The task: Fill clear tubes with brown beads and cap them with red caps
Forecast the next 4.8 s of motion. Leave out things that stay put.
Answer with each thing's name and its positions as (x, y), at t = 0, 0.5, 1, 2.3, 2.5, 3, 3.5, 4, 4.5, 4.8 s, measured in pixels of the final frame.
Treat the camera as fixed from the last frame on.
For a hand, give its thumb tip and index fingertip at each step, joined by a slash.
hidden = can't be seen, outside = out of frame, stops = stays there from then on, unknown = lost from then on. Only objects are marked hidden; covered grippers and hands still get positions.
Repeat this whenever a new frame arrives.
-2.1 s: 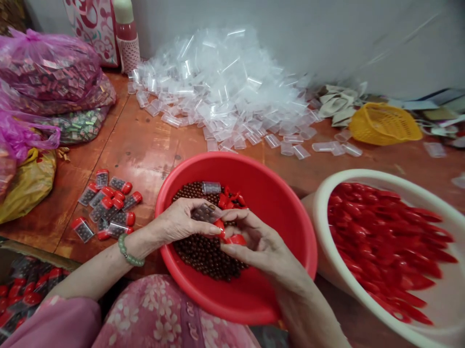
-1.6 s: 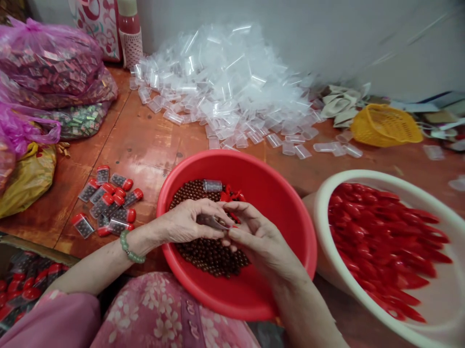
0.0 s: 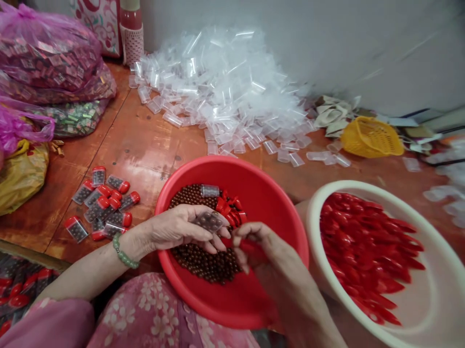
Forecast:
clear tube of brown beads: (211, 221) (206, 217) (207, 221) (207, 218) (205, 213) (207, 222) stops
red cap: hidden (233, 229) hidden hidden (238, 235) (237, 211) (221, 216) (220, 217) (230, 213) (216, 209)
left hand: (218, 239)/(228, 227) (228, 234)/(224, 222) (235, 243)/(220, 231) (238, 234)/(223, 232) (237, 231)/(220, 230) (231, 238)/(218, 240) (232, 245)/(216, 248) (226, 244)/(214, 249) (225, 245)/(218, 241) (228, 249)/(220, 245)
right hand: (253, 232)/(236, 238) (229, 228)/(227, 214) (229, 229)/(224, 238) (224, 230)/(226, 220) (214, 223)/(224, 230) (231, 213)/(227, 197) (221, 220)/(220, 212) (222, 222)/(216, 211) (236, 221)/(227, 210) (219, 214)/(217, 205)

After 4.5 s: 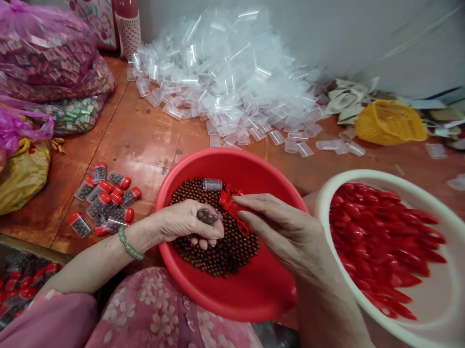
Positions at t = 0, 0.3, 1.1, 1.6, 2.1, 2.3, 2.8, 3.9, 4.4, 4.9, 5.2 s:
clear tube of brown beads: (207, 217) (210, 218) (200, 215) (203, 211) (199, 207) (198, 205) (199, 209) (195, 204) (195, 209) (181, 226) (150, 214)
red cap: (232, 206) (218, 202) (208, 197) (214, 193) (207, 191) (204, 191) (209, 192) (200, 189) (200, 194) hidden hidden
left hand: (227, 239)/(220, 235) (231, 242)/(222, 238) (198, 177)/(209, 225) (202, 176)/(208, 224) (193, 174)/(201, 219) (187, 170)/(204, 210) (193, 171)/(206, 212) (184, 169)/(194, 211) (197, 174)/(205, 205) (168, 192)/(172, 223) (108, 190)/(101, 190)
right hand: (239, 214)/(230, 202) (221, 207)/(219, 198) (191, 218)/(209, 187) (218, 196)/(215, 190) (210, 193)/(211, 191) (184, 214)/(206, 188) (209, 195)/(214, 194) (186, 211)/(197, 183) (189, 212)/(196, 183) (181, 229)/(181, 197) (224, 207)/(224, 203)

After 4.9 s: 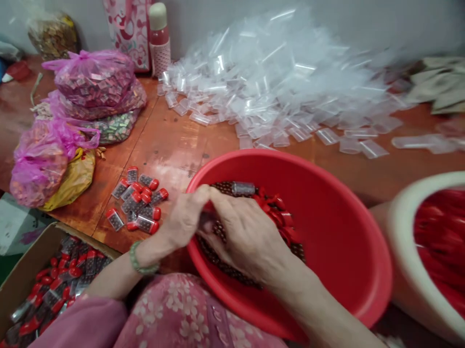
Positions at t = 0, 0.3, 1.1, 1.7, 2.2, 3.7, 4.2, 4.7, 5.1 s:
clear tube of brown beads: (207, 221) (176, 209) (117, 186) stops
clear tube of brown beads: (243, 189) (243, 189) (243, 189) hidden hidden (226, 210) (228, 201) (226, 215) (229, 225)
red cap: hidden hidden hidden hidden hidden hidden (258, 220) (256, 227) (274, 214)
left hand: (195, 187)/(199, 216) (141, 187)/(135, 188) (236, 145)/(237, 135) (247, 156)/(245, 157) (239, 174)/(247, 173) (253, 222)/(255, 216) (251, 206)/(257, 197) (253, 219)/(262, 214) (257, 229)/(269, 226)
right hand: (208, 223)/(208, 191) (257, 209)/(257, 207) (239, 212)/(240, 216) (231, 192)/(224, 196) (209, 235)/(197, 224) (254, 229)/(246, 226) (254, 230)/(253, 229) (250, 238)/(257, 239) (270, 215)/(264, 199)

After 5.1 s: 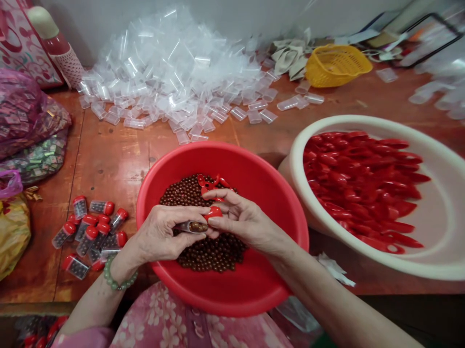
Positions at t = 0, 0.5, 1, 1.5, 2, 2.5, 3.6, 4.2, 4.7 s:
clear tube of brown beads: (192, 227) (188, 214) (189, 212) (191, 208) (190, 207) (187, 204) (182, 197) (181, 204) (177, 207)
red cap: (214, 214) (212, 196) (204, 203) (208, 201) (207, 201) (195, 187) (174, 188) (173, 191) (170, 194)
left hand: (204, 235)/(213, 228) (204, 226)/(201, 222) (202, 224)/(198, 224) (200, 221)/(198, 218) (199, 222)/(198, 215) (185, 222)/(197, 206) (189, 205)/(192, 203) (177, 204)/(186, 203) (166, 179)/(181, 202)
right hand: (209, 218)/(204, 199) (206, 202)/(212, 192) (202, 207)/(203, 202) (207, 208)/(207, 203) (208, 210)/(207, 205) (191, 188)/(194, 182) (175, 187)/(181, 186) (167, 214)/(167, 185) (164, 216)/(160, 186)

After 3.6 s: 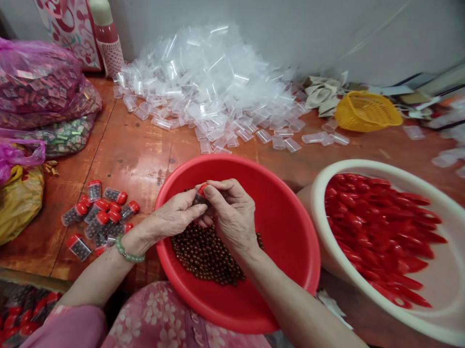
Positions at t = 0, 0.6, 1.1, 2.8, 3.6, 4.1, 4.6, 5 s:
clear tube of brown beads: (201, 201) (199, 207) (193, 210) hidden hidden hidden hidden hidden
bunch of empty clear tubes: hidden hidden hidden (209, 135) (231, 119) (259, 99) (206, 188) (206, 193)
left hand: (217, 209)/(217, 209) (211, 205)/(213, 206) (196, 179)/(206, 205) (186, 120)/(189, 121) unknown
right hand: (207, 189)/(210, 189) (187, 214)/(198, 185) (184, 215)/(190, 185) (225, 121)/(231, 111) unknown

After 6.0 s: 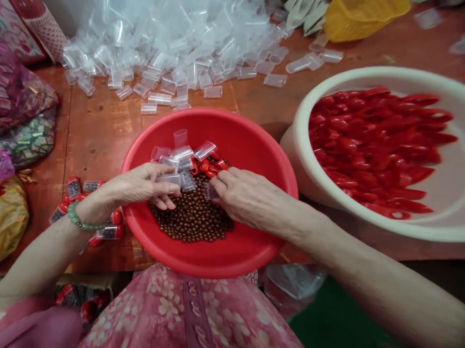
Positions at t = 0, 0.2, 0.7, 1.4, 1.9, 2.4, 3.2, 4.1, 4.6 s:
clear tube of brown beads: (211, 191) (208, 193) (198, 196) (181, 203) (183, 192) (182, 197) (183, 197) (169, 202) (158, 198)
red cap: hidden hidden hidden hidden hidden hidden (212, 189) (195, 214) (182, 210)
left hand: (184, 188)/(186, 173) (180, 173)/(183, 159) (167, 183)/(177, 178) (181, 219)/(190, 180) (189, 206)/(200, 192) (191, 210)/(198, 201) (204, 211)/(202, 204) (194, 220)/(186, 200) (179, 215)/(176, 194)
right hand: (217, 192)/(215, 193) (225, 194)/(220, 202) (195, 215)/(193, 220) (181, 218)/(164, 208) (190, 206)/(186, 190) (197, 209)/(207, 207) (227, 184)/(222, 191) (186, 200)/(187, 179) (183, 218)/(166, 199)

